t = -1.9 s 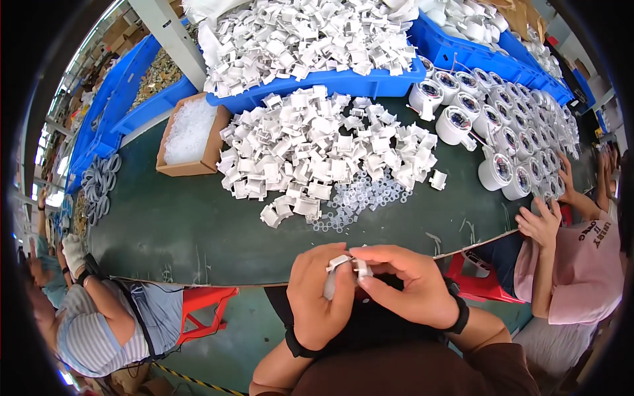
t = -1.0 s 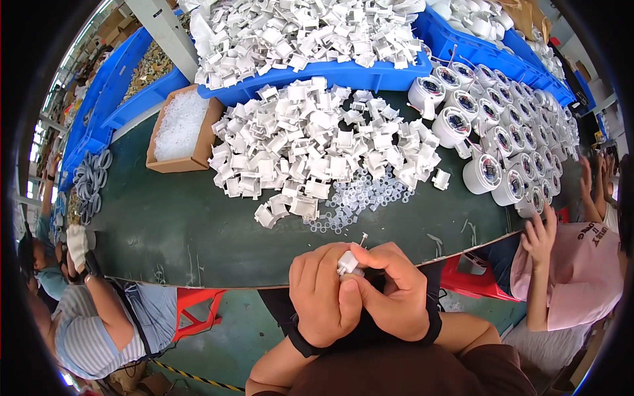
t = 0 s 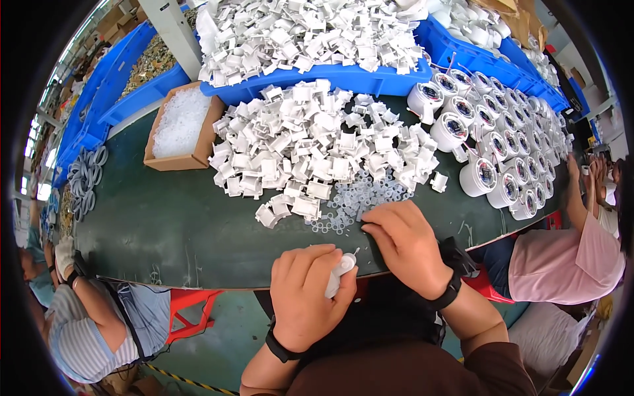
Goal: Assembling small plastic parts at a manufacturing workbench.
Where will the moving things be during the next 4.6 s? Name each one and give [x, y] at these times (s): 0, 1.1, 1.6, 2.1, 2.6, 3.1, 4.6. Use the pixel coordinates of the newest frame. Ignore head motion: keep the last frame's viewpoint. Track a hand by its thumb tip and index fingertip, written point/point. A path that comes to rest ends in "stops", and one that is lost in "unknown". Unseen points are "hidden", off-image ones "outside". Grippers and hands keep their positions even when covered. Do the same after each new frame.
white cylindrical housing with wire: [335, 280] [334, 291] [334, 290] [147, 212] [117, 166] stops
white cylindrical housing with wire: [478, 177] [478, 177] [478, 177] [484, 179] [474, 202] [370, 270] [362, 280]
small white plastic cover: [346, 262] [343, 276] [347, 272] hidden hidden hidden hidden
small translucent plastic ring: [361, 220] [346, 267] [351, 267] hidden hidden hidden hidden
left hand: [344, 272]/[338, 257] [345, 279]/[342, 268] [340, 284]/[338, 277] [196, 252]/[174, 231] [385, 288]/[393, 264] [370, 277]/[365, 243] [359, 268]/[360, 259]
right hand: [374, 227]/[371, 219] [356, 272]/[348, 264] [354, 272]/[346, 264] [467, 190]/[494, 166] [456, 220]/[476, 187] [387, 287]/[376, 243] [445, 201]/[439, 192]

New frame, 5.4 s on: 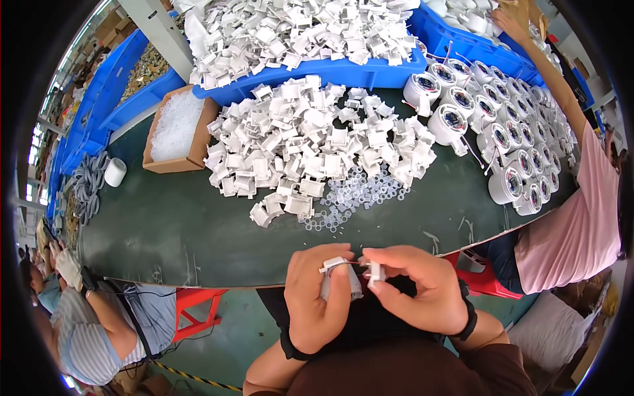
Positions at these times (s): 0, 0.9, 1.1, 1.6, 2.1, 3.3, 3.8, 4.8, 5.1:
white cylindrical housing with wire: [340, 281] [341, 273] [341, 273] [328, 288] [321, 298] [339, 286] [325, 289] [113, 178] [113, 178]
white cylindrical housing with wire: [448, 124] [448, 124] [448, 124] [448, 124] [448, 124] [448, 124] [448, 124] [459, 127] [359, 267]
small white plastic cover: [374, 270] [354, 268] [354, 267] [338, 272] [322, 266] [352, 269] [341, 274] hidden hidden
left hand: [345, 268]/[346, 256] [346, 275]/[344, 249] [349, 276]/[345, 249] [350, 277]/[343, 254] [332, 275]/[337, 263] [348, 277]/[347, 262] [348, 275]/[342, 264] [250, 267]/[233, 253] [360, 293]/[342, 245]
right hand: [378, 284]/[368, 250] [358, 287]/[356, 255] [354, 287]/[354, 256] [353, 283]/[350, 262] [354, 268]/[346, 265] [372, 276]/[362, 266] [355, 272]/[346, 258] [451, 143]/[470, 109] [385, 280]/[371, 254]

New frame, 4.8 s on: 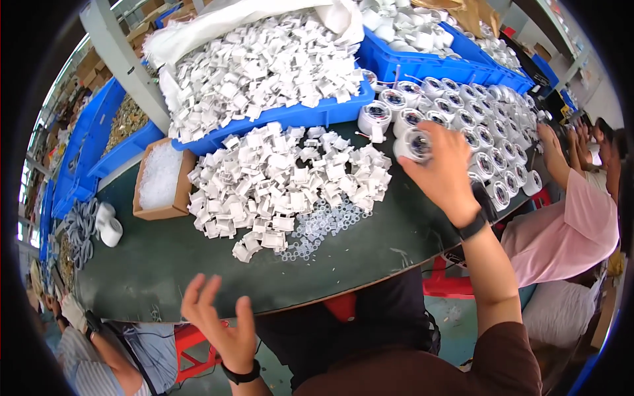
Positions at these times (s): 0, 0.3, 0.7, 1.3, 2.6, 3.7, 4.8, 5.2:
white cylindrical housing with wire: [413, 146] [329, 288] [312, 303] [309, 300] [328, 311] [302, 294] [290, 302] [302, 299]
small white plastic cover: hidden hidden hidden hidden [348, 276] [322, 289] [305, 291] [319, 285]
left hand: [238, 300]/[221, 288] [338, 312]/[314, 270] [326, 311]/[312, 270] [317, 295]/[316, 283] [336, 298]/[343, 293] [317, 299]/[312, 271] [313, 296]/[306, 280] [320, 294]/[316, 276]
right hand: [407, 163]/[420, 127] [362, 297]/[340, 275] [347, 300]/[335, 269] [334, 292]/[332, 285] [359, 284]/[361, 274] [326, 304]/[321, 278] [342, 278]/[334, 274] [354, 229]/[353, 225]

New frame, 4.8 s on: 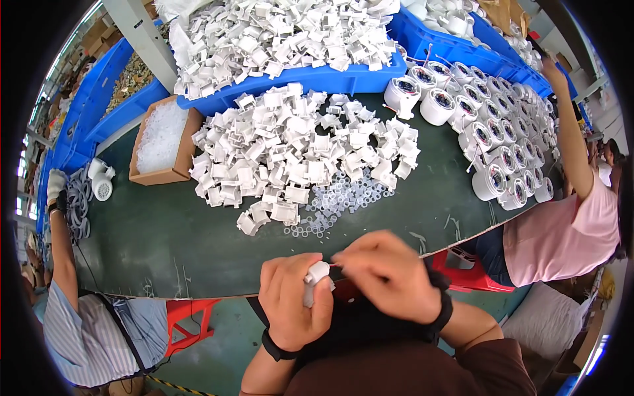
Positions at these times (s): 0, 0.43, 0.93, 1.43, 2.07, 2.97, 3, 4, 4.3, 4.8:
white cylindrical housing with wire: [313, 289] [327, 286] [329, 286] [321, 289] [281, 311] [94, 187] stops
white cylindrical housing with wire: [489, 182] [489, 182] [489, 182] [489, 182] [489, 182] [384, 255] [377, 257] [343, 276] [340, 284] [337, 282]
white cylindrical housing with wire: [502, 160] [502, 160] [502, 160] [502, 160] [502, 160] [456, 192] [452, 195] [428, 192] [428, 192] [456, 162]
small white plastic cover: [318, 271] [334, 265] [339, 270] [336, 273] [294, 299] hidden hidden hidden hidden hidden
small translucent plastic ring: hidden [361, 207] [345, 270] [341, 268] hidden hidden hidden hidden hidden hidden
left hand: [326, 278]/[319, 259] [334, 275]/[332, 256] [340, 278]/[334, 261] [340, 276]/[333, 268] [285, 305]/[275, 296] [380, 272]/[368, 232] [381, 269]/[366, 230] [342, 264]/[344, 254] [347, 270]/[344, 261] [343, 267]/[340, 258]
right hand: [358, 260]/[351, 255] [373, 207]/[373, 202] [358, 276]/[346, 268] [347, 269]/[338, 261] [379, 245]/[386, 229] [374, 271]/[403, 233] [368, 278]/[393, 239] [357, 267]/[358, 258] [376, 253]/[369, 235] [401, 184]/[395, 171]

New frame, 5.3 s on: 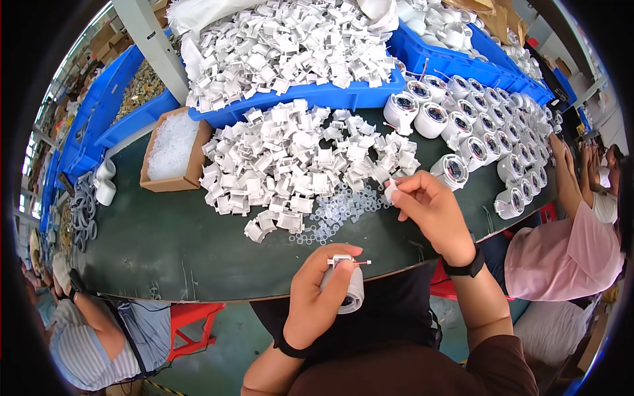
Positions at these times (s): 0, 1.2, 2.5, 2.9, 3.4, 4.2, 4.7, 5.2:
white cylindrical housing with wire: [345, 288] [327, 278] [330, 285] [353, 288] [359, 278] [350, 287] [325, 311] [136, 203]
white cylindrical housing with wire: [449, 173] [449, 173] [449, 173] [449, 173] [449, 173] [449, 173] [449, 173] [449, 189]
small white plastic cover: [391, 191] [342, 273] [332, 274] [347, 273] [364, 266] [360, 272] [337, 306] hidden
small translucent plastic ring: hidden hidden hidden hidden [383, 240] [366, 267] hidden hidden
left hand: [343, 263]/[354, 258] [326, 275]/[327, 251] [343, 279]/[336, 259] [349, 279]/[344, 260] [364, 275]/[360, 258] [361, 278]/[358, 268] [326, 311]/[328, 302] [243, 274]/[209, 249]
right hand: [395, 197]/[398, 196] [347, 289]/[336, 257] [365, 269]/[358, 255] [378, 205]/[379, 200] [392, 241]/[385, 232] [371, 268]/[364, 257] [374, 270]/[373, 263] [436, 207]/[460, 170]

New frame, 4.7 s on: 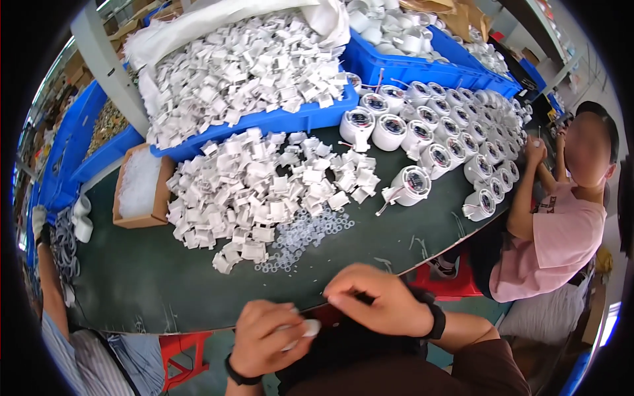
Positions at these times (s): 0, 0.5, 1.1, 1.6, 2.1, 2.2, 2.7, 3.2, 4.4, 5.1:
white cylindrical housing with wire: [295, 337] [110, 244] [96, 223] stops
white cylindrical housing with wire: [410, 186] [412, 200] [322, 297] [317, 296] [322, 307] [325, 306] [322, 305] [321, 310] [311, 297] [305, 313]
small white plastic cover: hidden hidden hidden hidden hidden hidden [373, 172] [374, 173] [325, 293] [308, 298]
left hand: [302, 333]/[300, 326] [217, 305]/[182, 284] [333, 299]/[318, 273] [318, 294]/[317, 279] [328, 296]/[326, 288] [329, 295]/[327, 288] [323, 292]/[322, 286] [320, 294]/[325, 290] [312, 297]/[310, 273] [319, 302]/[309, 284]
right hand: [342, 291]/[339, 285] [402, 219]/[423, 179] [338, 301]/[325, 266] [331, 291]/[331, 284] [361, 267]/[351, 252] [376, 217]/[367, 198] [371, 184]/[370, 173] [371, 185]/[370, 167] [330, 308]/[319, 278] [331, 306]/[317, 287]

